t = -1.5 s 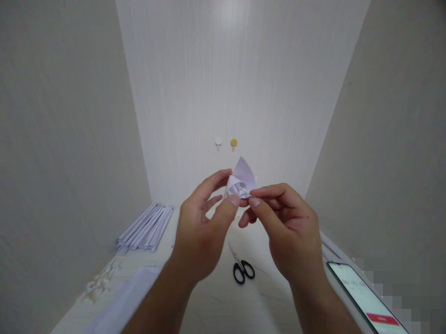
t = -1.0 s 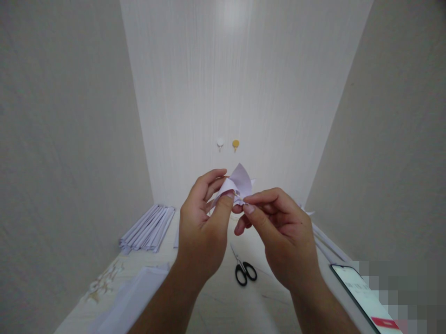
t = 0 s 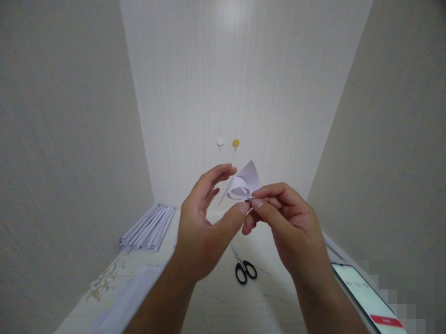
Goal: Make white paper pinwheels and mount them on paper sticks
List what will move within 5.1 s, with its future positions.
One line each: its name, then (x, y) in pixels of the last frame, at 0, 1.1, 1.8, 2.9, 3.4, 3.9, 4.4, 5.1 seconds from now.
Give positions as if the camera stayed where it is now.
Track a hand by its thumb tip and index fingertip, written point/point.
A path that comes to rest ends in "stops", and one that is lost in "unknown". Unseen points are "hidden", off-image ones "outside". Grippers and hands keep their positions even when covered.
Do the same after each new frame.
white paper pinwheel head: (241, 185) (245, 196) (246, 194) (246, 196) (253, 193) (249, 196) stops
left hand: (245, 200)/(231, 168) (246, 208)/(262, 192) (245, 200)/(246, 189) (245, 209)/(248, 188) (246, 209)/(243, 186) (235, 208)/(241, 188) (248, 207)/(242, 189) (247, 205)/(242, 189)
right hand: (253, 198)/(255, 198) (252, 208)/(253, 206) (252, 204)/(254, 205) (254, 204)/(255, 204) (262, 199)/(266, 200) (258, 203)/(264, 202) (257, 206)/(264, 203) (253, 204)/(261, 205)

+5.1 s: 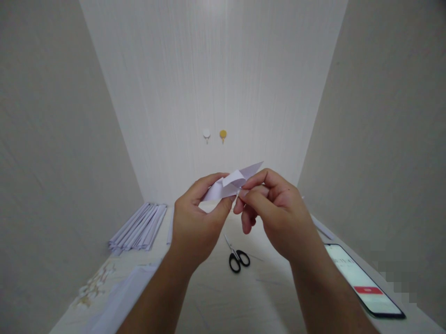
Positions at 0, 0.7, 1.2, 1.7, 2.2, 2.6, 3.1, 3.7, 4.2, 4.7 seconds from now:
left hand: (233, 194)/(227, 177) (233, 192)/(226, 175) (229, 191)/(221, 181) (228, 192)/(228, 183) (228, 195)/(231, 180) (221, 193)/(229, 172) (212, 195)/(225, 168) (213, 195)/(225, 169) (214, 195)/(228, 171) (221, 195)/(232, 171)
right hand: (238, 192)/(247, 191) (241, 190)/(244, 189) (234, 194)/(240, 194) (232, 198)/(237, 197) (235, 195)/(239, 196) (236, 194)/(242, 196) (233, 194)/(241, 197) (233, 193)/(239, 195) stops

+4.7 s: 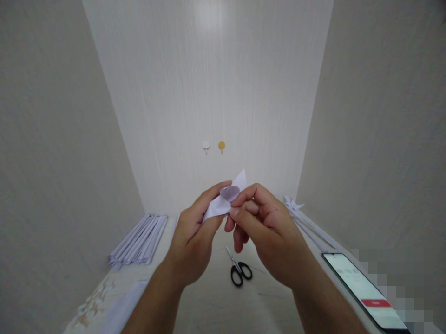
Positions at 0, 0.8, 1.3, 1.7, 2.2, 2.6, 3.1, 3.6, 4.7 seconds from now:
white paper pinwheel head: (226, 198) (226, 196) (226, 194) (227, 195) (231, 195) (228, 205) (229, 211) (231, 209) (211, 263)
left hand: (220, 209)/(230, 186) (229, 209)/(216, 174) (224, 211)/(219, 191) (225, 211)/(221, 194) (228, 214)/(227, 191) (221, 201)/(222, 199) (226, 208)/(227, 207) (224, 213)/(235, 212) (208, 268)/(211, 273)
right hand: (231, 208)/(235, 209) (237, 210)/(236, 208) (236, 209)/(234, 208) (235, 210)/(233, 210) (239, 205)/(241, 205) (237, 215)/(241, 212) (239, 217)/(245, 208) (239, 213)/(237, 198) (217, 263)/(222, 268)

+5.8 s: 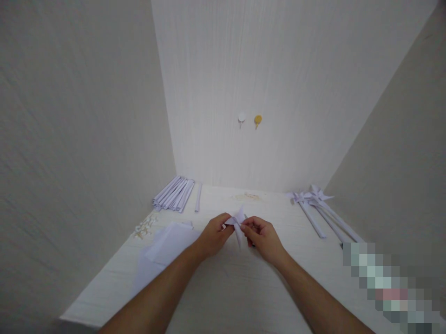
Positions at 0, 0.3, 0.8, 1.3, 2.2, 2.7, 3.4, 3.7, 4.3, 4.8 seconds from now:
white paper pinwheel head: (237, 223) (237, 223) (238, 223) (238, 225) (238, 239) (238, 242) (236, 243) (236, 238) (236, 219) (238, 223)
left hand: (235, 226)/(236, 230) (234, 226)/(237, 230) (235, 227)/(237, 231) (239, 232)/(236, 235) (238, 247)/(239, 248) (237, 245)/(240, 249) (238, 242)/(235, 248) (238, 240)/(235, 245) (234, 223)/(229, 230) (237, 226)/(235, 233)
right hand: (239, 226)/(241, 229) (238, 226)/(241, 229) (237, 226)/(240, 231) (245, 224)/(245, 218) (243, 233)/(240, 229) (239, 239)/(239, 237) (238, 237)/(242, 240) (239, 236)/(243, 238) (247, 222)/(250, 220) (241, 227)/(242, 233)

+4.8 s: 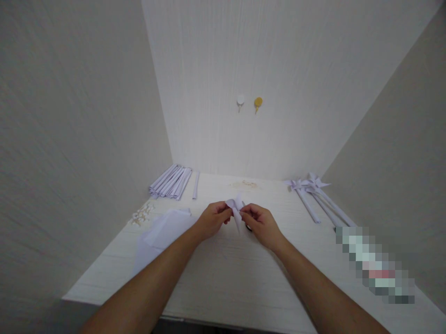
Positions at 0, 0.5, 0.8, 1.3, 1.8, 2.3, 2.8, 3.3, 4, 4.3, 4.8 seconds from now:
white paper pinwheel head: (236, 209) (236, 208) (235, 213) (239, 212) (241, 211) (243, 211) (247, 214) (253, 206) (247, 210) stops
white rolled paper stick: (196, 185) (196, 185) (196, 185) (196, 185) (196, 185) (196, 185) (196, 185) (196, 185) (196, 185) (196, 185) (190, 198)
left hand: (234, 212)/(232, 218) (234, 214)/(231, 219) (232, 213)/(229, 218) (234, 213)/(232, 220) (236, 215)/(235, 221) (239, 221)/(237, 222) (151, 225)/(148, 217) (138, 240)/(142, 237) (165, 209)/(161, 201) (185, 193)/(182, 186) unknown
right hand: (238, 213)/(239, 218) (238, 215)/(238, 220) (240, 219)/(235, 211) (238, 219)/(235, 214) (240, 216)/(237, 217) (243, 215)/(240, 216) (250, 212)/(248, 216) (256, 204)/(255, 208) (251, 208)/(250, 212) (252, 206)/(252, 212) (248, 206)/(248, 213)

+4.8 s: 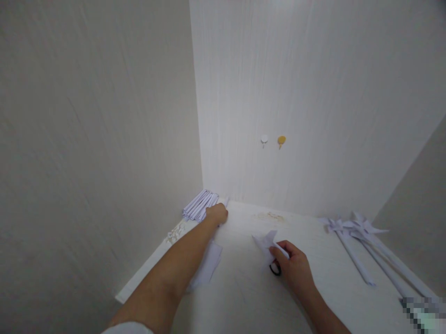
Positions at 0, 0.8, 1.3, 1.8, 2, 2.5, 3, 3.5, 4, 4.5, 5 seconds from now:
white paper pinwheel head: (268, 246) (248, 302) outside outside outside outside outside outside outside outside outside
white rolled paper stick: (214, 228) (181, 305) outside outside outside outside outside outside outside outside outside
right hand: (271, 246)/(271, 253) (251, 304)/(254, 313) outside outside outside outside outside outside outside outside outside

